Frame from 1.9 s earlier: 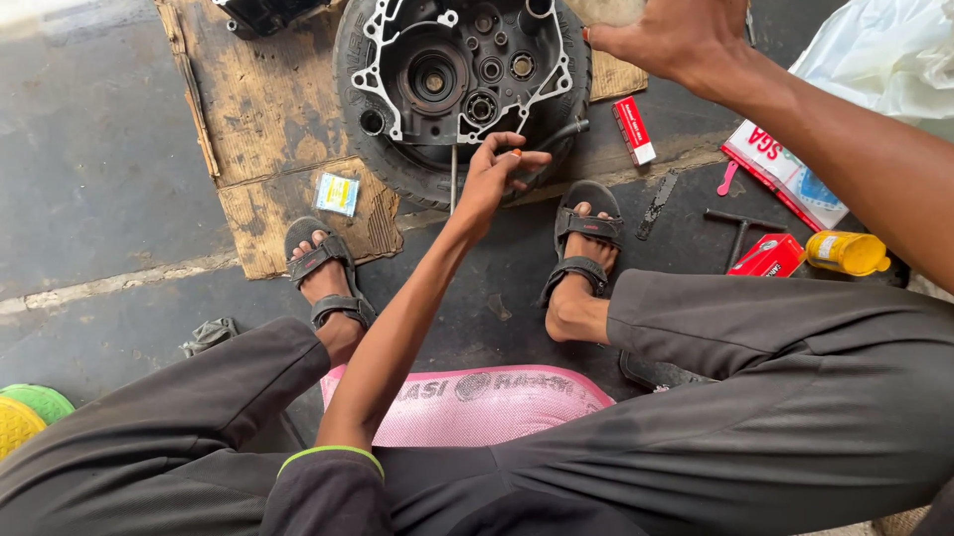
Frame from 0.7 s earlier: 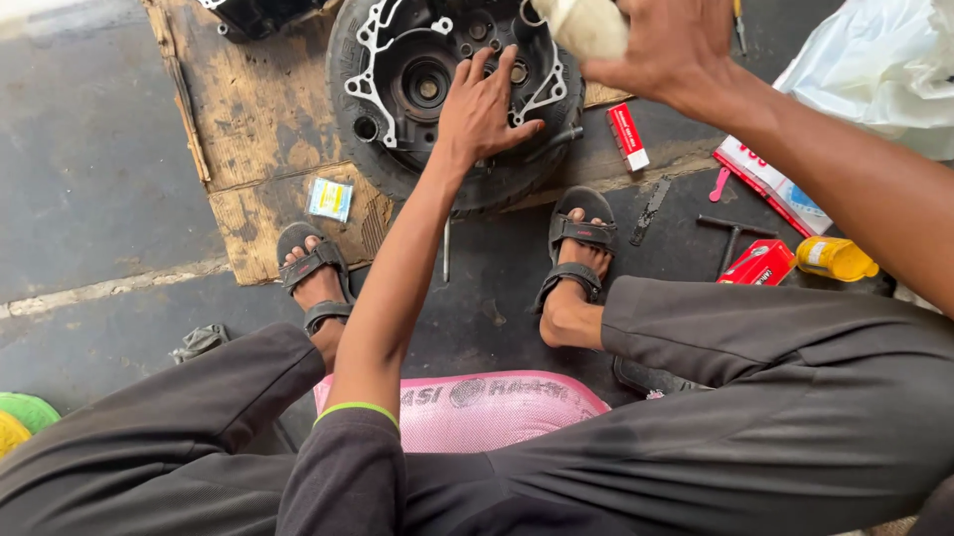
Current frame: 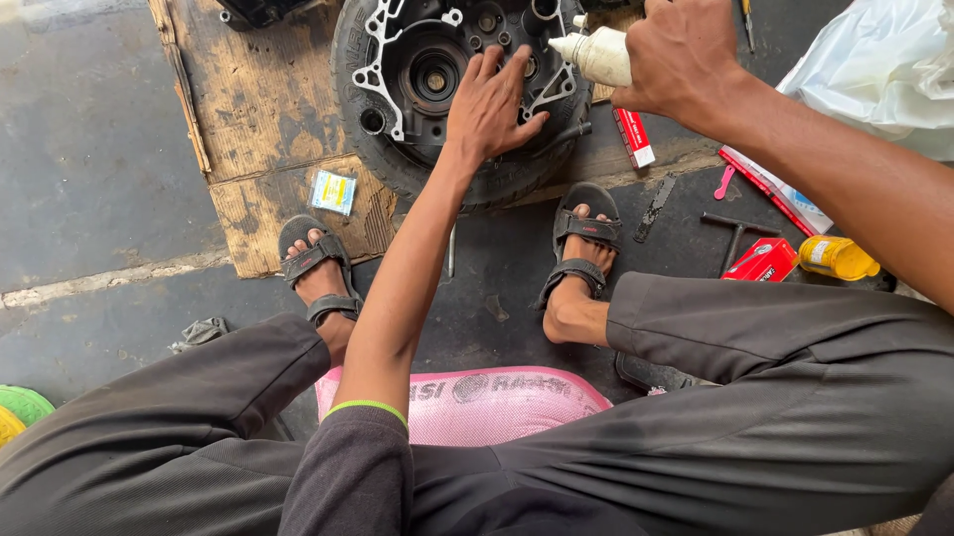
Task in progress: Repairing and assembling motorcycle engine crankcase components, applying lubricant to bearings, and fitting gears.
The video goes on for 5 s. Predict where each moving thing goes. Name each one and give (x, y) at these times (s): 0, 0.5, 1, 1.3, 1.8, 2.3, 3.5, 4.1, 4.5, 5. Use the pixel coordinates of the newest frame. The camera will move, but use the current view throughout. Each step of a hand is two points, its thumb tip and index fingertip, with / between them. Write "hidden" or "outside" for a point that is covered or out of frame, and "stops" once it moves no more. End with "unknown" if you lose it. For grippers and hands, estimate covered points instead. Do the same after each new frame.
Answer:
white plastic oil squeeze bottle: (605, 57) (603, 64) (602, 68) (604, 69) (603, 74) stops
left hand: (543, 115)/(518, 44) (541, 120)/(519, 52) (542, 122)/(518, 57) (544, 123)/(518, 57) (544, 126)/(522, 54) (541, 127)/(522, 63) (541, 132)/(521, 69) (543, 131)/(522, 67) (544, 129)/(523, 55) (542, 128)/(519, 64)
right hand: (620, 98)/(661, 52) (616, 103)/(653, 60) (614, 107)/(650, 61) (616, 109)/(651, 63) (616, 114)/(654, 71) stops

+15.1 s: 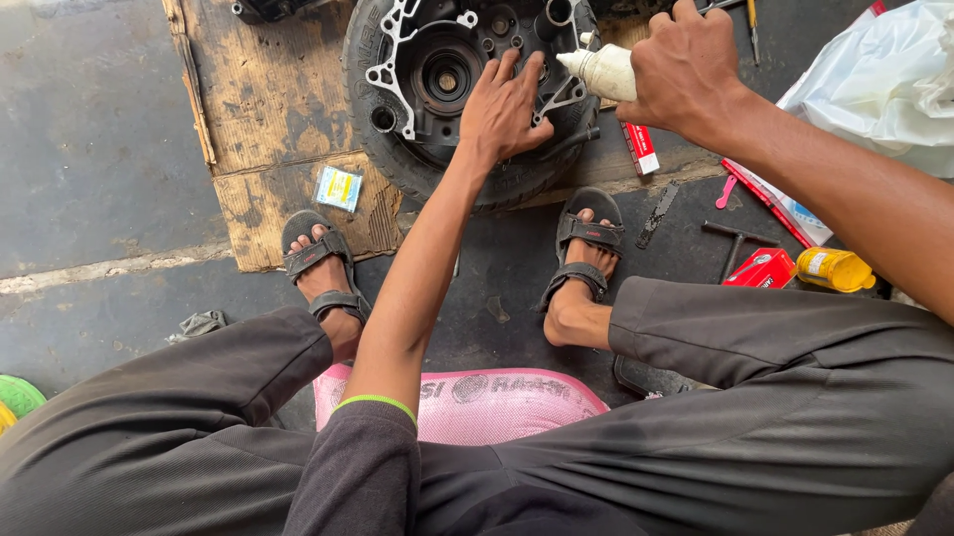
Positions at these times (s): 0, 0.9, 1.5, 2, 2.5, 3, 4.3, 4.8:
white plastic oil squeeze bottle: (611, 73) (615, 67) (615, 62) (616, 65) (622, 61) (617, 58) (630, 54) (629, 24)
left hand: (544, 118)/(533, 49) (547, 118)/(535, 53) (547, 115)/(532, 53) (548, 116)/(534, 49) (554, 113)/(539, 49) (550, 112)/(536, 47) (562, 107)/(549, 43) (561, 91)/(547, 24)
right hand: (627, 110)/(660, 64) (632, 108)/(664, 59) (631, 102)/(667, 54) (633, 104)/(668, 51) (637, 103)/(673, 51) (636, 96)/(668, 45) (648, 92)/(684, 40) (637, 69)/(680, 15)

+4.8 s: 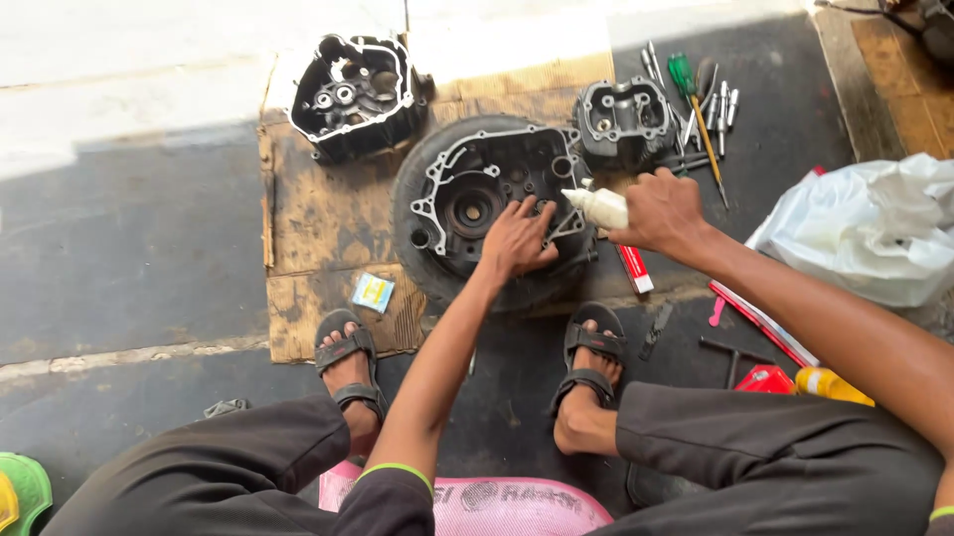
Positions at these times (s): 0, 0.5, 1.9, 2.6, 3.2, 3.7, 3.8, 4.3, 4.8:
white plastic oil squeeze bottle: (605, 208) (623, 182) (630, 156) (608, 191) (589, 199) (578, 206) (577, 208) (585, 206) (591, 197)
left hand: (551, 246)/(545, 200) (561, 231)/(552, 182) (550, 226)/(534, 199) (503, 202)/(500, 172) (504, 208)/(493, 173) (500, 212)/(491, 180) (499, 211)/(491, 180) (497, 214)/(487, 182) (531, 242)/(508, 203)
right hand: (611, 238)/(640, 209) (621, 214)/(653, 194) (621, 185)/(641, 178) (612, 218)/(643, 192) (603, 227)/(629, 201) (592, 232)/(618, 207) (591, 234)/(616, 208) (597, 233)/(623, 209) (595, 225)/(620, 200)

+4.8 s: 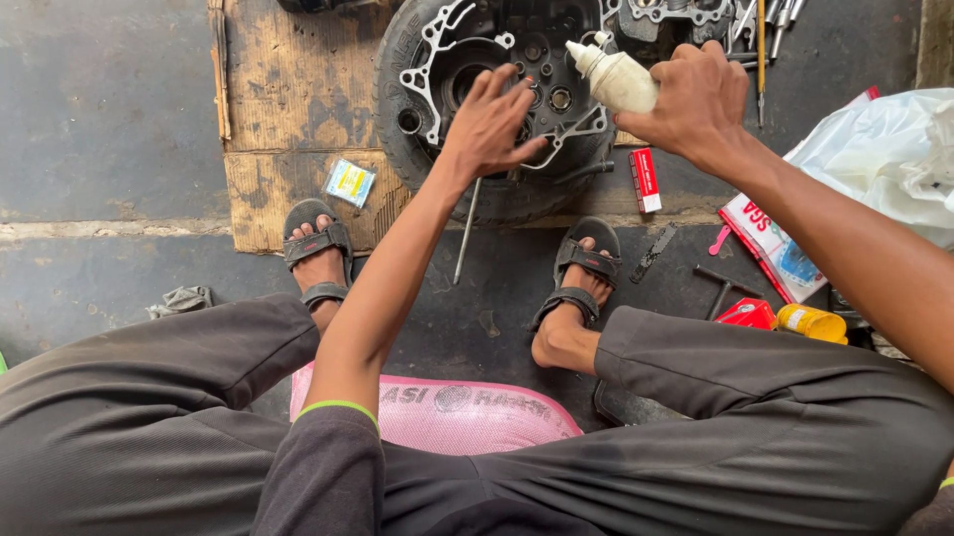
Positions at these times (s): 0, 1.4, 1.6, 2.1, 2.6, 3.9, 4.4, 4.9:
white plastic oil squeeze bottle: (622, 82) (616, 76) (615, 75) (630, 50) (649, 35) hidden (734, 115) (737, 142)
left hand: (545, 141)/(518, 93) (543, 138)/(522, 86) (542, 141)/(526, 83) (549, 145)/(530, 86) (551, 146)/(538, 87) (316, 140)/(331, 132) (274, 135)/(290, 159) (291, 147)/(265, 142)
right hand: (624, 120)/(658, 86) (614, 113)/(651, 78) (614, 110)/(651, 79) (618, 90)/(650, 68) (630, 67)/(653, 51) unknown

